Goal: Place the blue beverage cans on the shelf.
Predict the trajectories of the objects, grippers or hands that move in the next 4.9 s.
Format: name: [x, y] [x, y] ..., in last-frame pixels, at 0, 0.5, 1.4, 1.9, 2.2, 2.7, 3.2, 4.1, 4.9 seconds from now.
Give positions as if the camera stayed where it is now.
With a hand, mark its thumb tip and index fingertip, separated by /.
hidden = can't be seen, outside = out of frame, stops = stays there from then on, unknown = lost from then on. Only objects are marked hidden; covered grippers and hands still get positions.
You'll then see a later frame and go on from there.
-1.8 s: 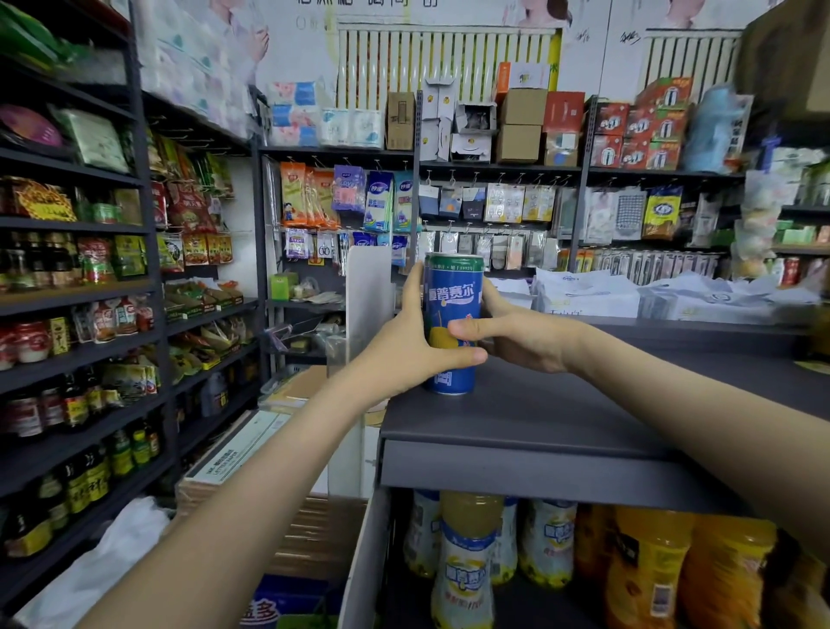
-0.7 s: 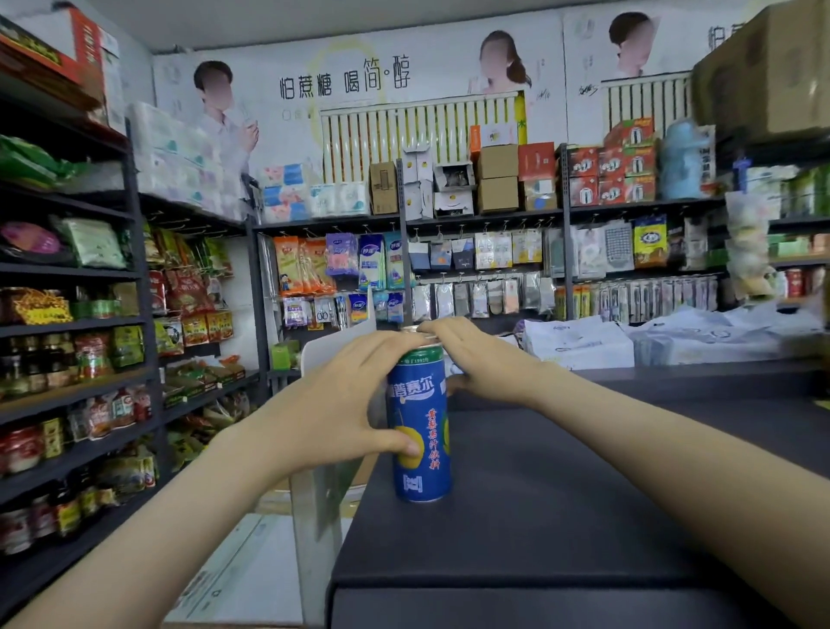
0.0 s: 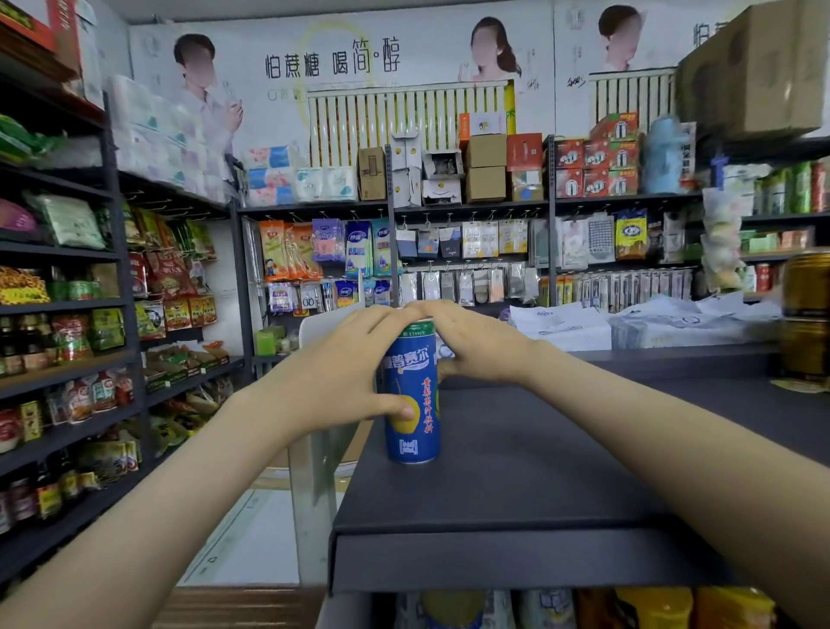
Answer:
left hand: [419, 410]/[425, 304] [461, 401]/[384, 300] [439, 433]/[384, 306] [417, 463]/[406, 345] outside/[277, 623] unknown
right hand: [426, 376]/[404, 310] [450, 388]/[430, 292] [421, 443]/[423, 302] [457, 460]/[429, 343] outside unknown

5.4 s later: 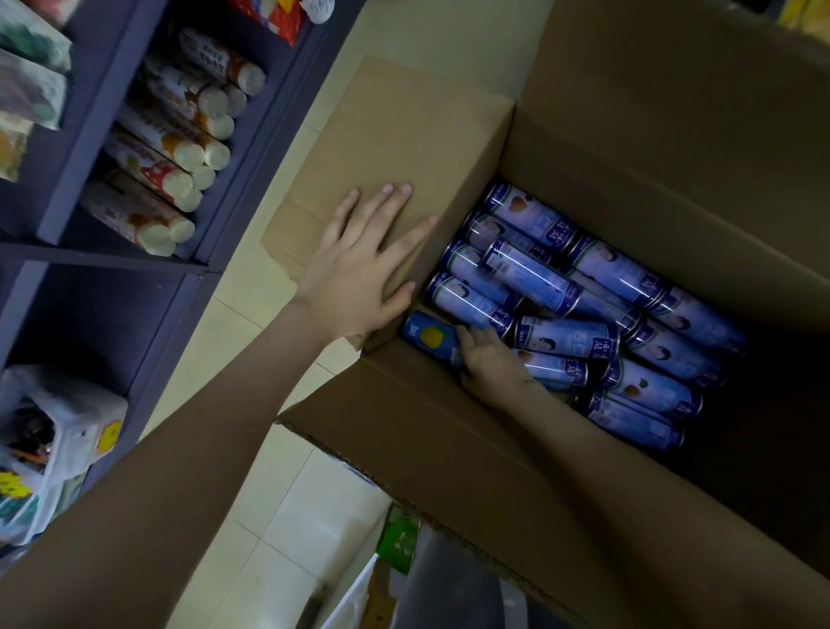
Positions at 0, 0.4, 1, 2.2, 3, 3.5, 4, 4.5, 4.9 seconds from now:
blue mango juice can with green rim: [437, 338] [543, 336] hidden hidden hidden hidden hidden hidden hidden
left hand: [409, 278]/[426, 215] [514, 345]/[561, 237] unknown
right hand: [466, 359]/[461, 314] [615, 390]/[604, 307] unknown

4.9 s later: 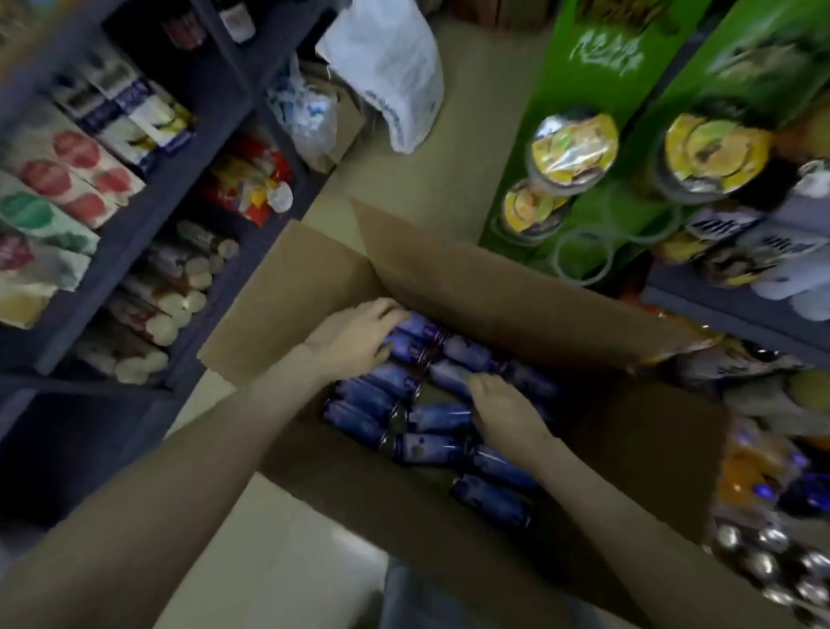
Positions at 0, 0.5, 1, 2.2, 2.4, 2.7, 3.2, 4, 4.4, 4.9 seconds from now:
light blue almond drink can: [441, 418] [435, 416] [406, 393] [530, 375] outside hidden hidden hidden hidden hidden
light blue almond drink can: [456, 379] [456, 379] [456, 379] [652, 416] outside hidden hidden hidden hidden hidden
left hand: [390, 342]/[403, 311] [400, 392]/[409, 358] [404, 418]/[412, 379] [539, 397]/[546, 372] outside unknown
right hand: [478, 418]/[466, 381] [468, 445]/[457, 419] [427, 401]/[411, 383] [634, 445]/[691, 386] outside unknown

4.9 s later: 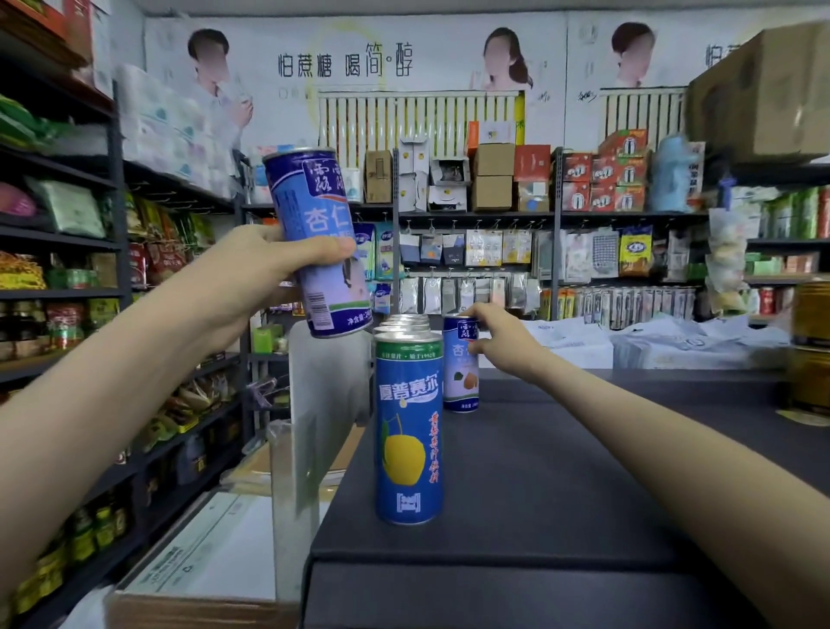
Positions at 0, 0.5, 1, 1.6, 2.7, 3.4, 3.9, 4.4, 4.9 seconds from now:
light blue almond drink can: [320, 243] [331, 228] [510, 196] [494, 384] [454, 375] stops
left hand: [353, 247]/[351, 242] [369, 232]/[365, 222] [564, 210]/[540, 202] [442, 397]/[451, 320] [434, 432]/[432, 317] unknown
right hand: [473, 346]/[463, 327] [470, 315]/[476, 265] [503, 150]/[485, 148] [471, 376]/[487, 361] [447, 404]/[452, 306] unknown

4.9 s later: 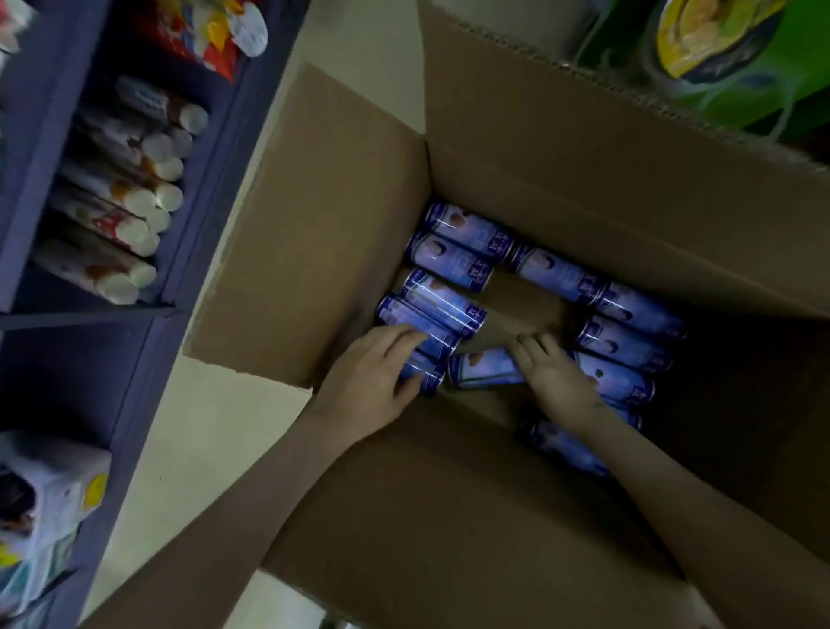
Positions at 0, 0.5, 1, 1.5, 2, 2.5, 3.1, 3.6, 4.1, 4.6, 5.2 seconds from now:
light blue almond drink can: [493, 367] [415, 317] [417, 327] [681, 353] hidden hidden hidden hidden hidden hidden hidden
light blue almond drink can: [444, 302] [444, 302] [457, 301] outside hidden hidden hidden hidden hidden hidden hidden
left hand: [420, 372]/[422, 338] [420, 351]/[399, 311] [425, 360]/[396, 315] [802, 445]/[699, 322] unknown
right hand: [542, 382]/[519, 346] [465, 319]/[467, 263] [475, 332]/[479, 290] outside unknown

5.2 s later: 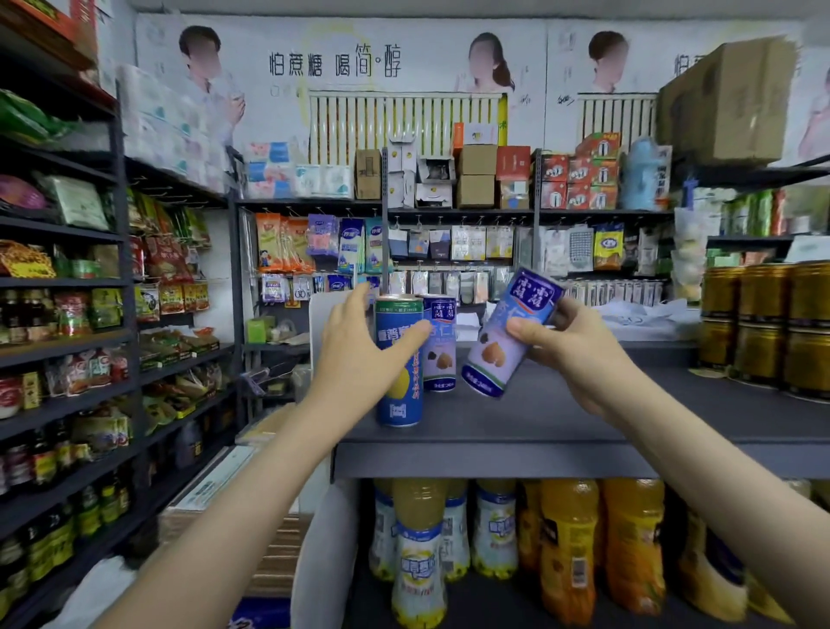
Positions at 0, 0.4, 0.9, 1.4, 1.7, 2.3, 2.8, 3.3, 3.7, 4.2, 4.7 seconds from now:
light blue almond drink can: [512, 332] [451, 355] [441, 352] [445, 360] [445, 360] hidden hidden hidden hidden hidden hidden
left hand: [432, 322]/[373, 274] [416, 358]/[388, 331] [417, 358]/[389, 324] [384, 454]/[360, 402] outside unknown
right hand: [507, 326]/[516, 301] [450, 346]/[445, 324] [436, 372]/[437, 340] [482, 458]/[484, 394] outside outside outside outside outside outside outside

